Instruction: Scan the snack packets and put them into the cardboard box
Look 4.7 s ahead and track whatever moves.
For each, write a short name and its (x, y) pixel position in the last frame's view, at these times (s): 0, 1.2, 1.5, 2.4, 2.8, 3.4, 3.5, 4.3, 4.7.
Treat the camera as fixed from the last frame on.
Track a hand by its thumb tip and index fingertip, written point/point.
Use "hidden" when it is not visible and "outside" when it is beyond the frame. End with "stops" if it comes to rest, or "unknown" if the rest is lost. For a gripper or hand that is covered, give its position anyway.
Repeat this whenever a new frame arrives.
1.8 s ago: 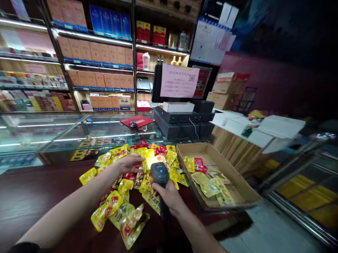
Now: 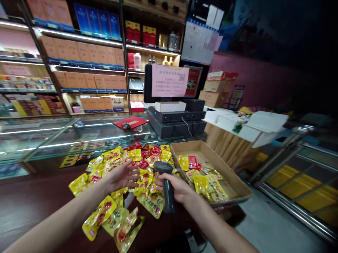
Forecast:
black handheld barcode scanner: (166, 183) (143, 188) (143, 191) (161, 178) (211, 160) (213, 159) (203, 159) (158, 174) (147, 182)
small yellow snack packet: (145, 181) (131, 159) (136, 159) (146, 167) (187, 157) (198, 162) (200, 163) (212, 169) (212, 169)
left hand: (134, 160)/(139, 167) (132, 162)/(128, 160) (137, 161)/(132, 159) (140, 155)/(143, 161) (181, 133)/(192, 149) (177, 130)/(181, 145) (166, 130)/(172, 144) (122, 162)/(133, 175) (128, 171)/(135, 178)
right hand: (158, 177)/(159, 177) (132, 187)/(136, 187) (133, 188)/(137, 190) (155, 172)/(156, 170) (203, 153)/(204, 153) (207, 152)/(207, 153) (196, 153)/(195, 153) (151, 170)/(151, 169) (139, 178)/(138, 174)

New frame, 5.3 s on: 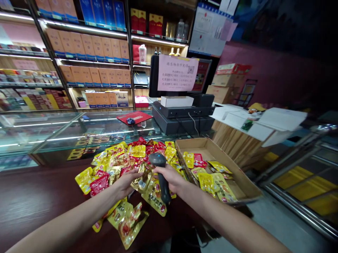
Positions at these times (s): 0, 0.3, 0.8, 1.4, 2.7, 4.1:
black handheld barcode scanner: (161, 174) (164, 168) (157, 191) (159, 185) (206, 178) (158, 183)
gold foil snack packet: (142, 180) (148, 175) (142, 168) (143, 172) (204, 162) (204, 162)
large pale yellow snack packet: (155, 197) (155, 197) (155, 197) (155, 197) (155, 197) (140, 179)
left hand: (144, 174)/(143, 171) (147, 172)/(143, 169) (142, 167)/(135, 166) (143, 168)/(139, 167) unknown
right hand: (153, 171)/(153, 166) (158, 164)/(157, 160) (147, 190)/(150, 192) (150, 187)/(152, 185) (200, 173)/(197, 169) (150, 193)/(150, 185)

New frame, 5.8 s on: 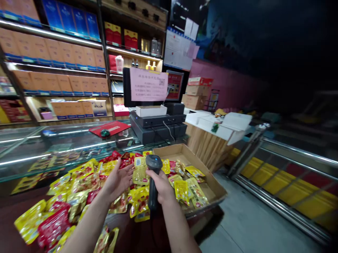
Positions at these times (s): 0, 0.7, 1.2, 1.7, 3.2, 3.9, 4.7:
black handheld barcode scanner: (154, 177) (210, 183) (144, 187) (125, 197) (129, 204) (146, 192) (190, 168)
large pale yellow snack packet: (140, 171) (175, 181) (199, 188) stops
gold foil snack packet: (119, 202) (119, 202) (119, 202) (119, 202) (119, 174) (133, 180) (160, 169)
left hand: (125, 159)/(140, 162) (173, 160)/(184, 168) (103, 174)/(120, 175) (89, 206)/(102, 204) (118, 177)/(115, 175) (124, 168)/(133, 173) (160, 140)/(168, 152)
right hand: (147, 170)/(148, 168) (203, 176)/(202, 173) (135, 184)/(136, 180) (117, 194)/(120, 191) (118, 208)/(122, 211) (139, 186)/(139, 183) (183, 161)/(183, 161)

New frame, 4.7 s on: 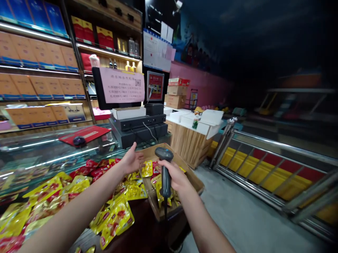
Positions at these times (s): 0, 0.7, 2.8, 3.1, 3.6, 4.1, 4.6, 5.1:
black handheld barcode scanner: (165, 168) (137, 235) (108, 199) (128, 182) (168, 168) (136, 206) (132, 223) (118, 231)
gold foil snack packet: (141, 172) (160, 160) (160, 160) (160, 160) (160, 160) (160, 160) (160, 160) hidden
small yellow snack packet: hidden (111, 212) (94, 188) (113, 174) (159, 168) (164, 170) stops
yellow snack packet with red print: (117, 219) (117, 219) (117, 219) (117, 219) (117, 219) (117, 219) (117, 219) (102, 214)
left hand: (137, 143)/(147, 154) (70, 224)/(94, 221) (84, 184)/(86, 189) (90, 159)/(111, 168) (135, 143)/(145, 155) unknown
right hand: (158, 162)/(159, 161) (127, 227)/(129, 218) (97, 198)/(101, 193) (121, 175)/(122, 175) (163, 160)/(162, 160) (129, 198)/(129, 194) (124, 215)/(125, 213) (107, 228)/(110, 222)

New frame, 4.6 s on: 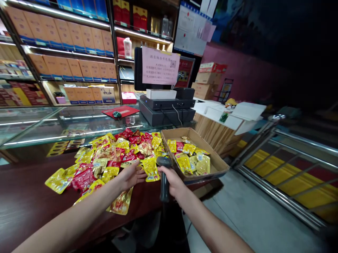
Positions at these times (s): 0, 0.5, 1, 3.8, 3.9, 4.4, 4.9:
black handheld barcode scanner: (164, 176) (157, 174) (138, 189) (152, 151) (152, 151) (146, 158) (144, 163)
yellow snack packet with red print: (151, 169) (141, 165) (129, 154) (188, 151) stops
small gold foil snack packet: hidden hidden hidden (140, 156) (140, 156) (139, 162) (131, 158)
left hand: (141, 161)/(145, 167) (140, 167)/(134, 166) (129, 159)/(122, 158) (116, 145)/(127, 153) (122, 149)/(133, 156) (138, 158)/(140, 160) (133, 157)/(130, 156)
right hand: (158, 169)/(158, 169) (150, 170)/(150, 168) (127, 187)/(129, 188) (144, 148)/(147, 147) (144, 149)/(147, 148) (138, 156)/(139, 155) (135, 160)/(137, 163)

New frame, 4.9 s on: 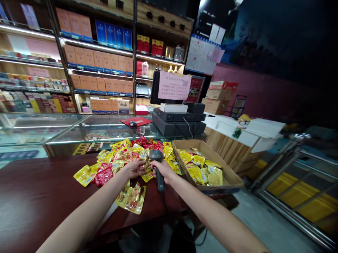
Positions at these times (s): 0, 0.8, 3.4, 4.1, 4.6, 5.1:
black handheld barcode scanner: (158, 167) (156, 167) (162, 194) (160, 193) (157, 187) (154, 176)
small gold foil snack packet: (146, 161) (145, 165) (195, 154) stops
gold and red foil snack packet: (134, 197) (134, 197) (134, 197) (143, 185) (138, 160) (138, 151)
left hand: (147, 161)/(145, 160) (148, 162)/(145, 161) (125, 179)/(131, 180) (146, 189)/(145, 182) (147, 164)/(143, 159) (147, 154)/(141, 149)
right hand: (151, 163)/(152, 165) (147, 163)/(150, 167) (155, 189)/(155, 187) (152, 190)/(152, 188) (148, 183)/(151, 189) (147, 174)/(148, 177)

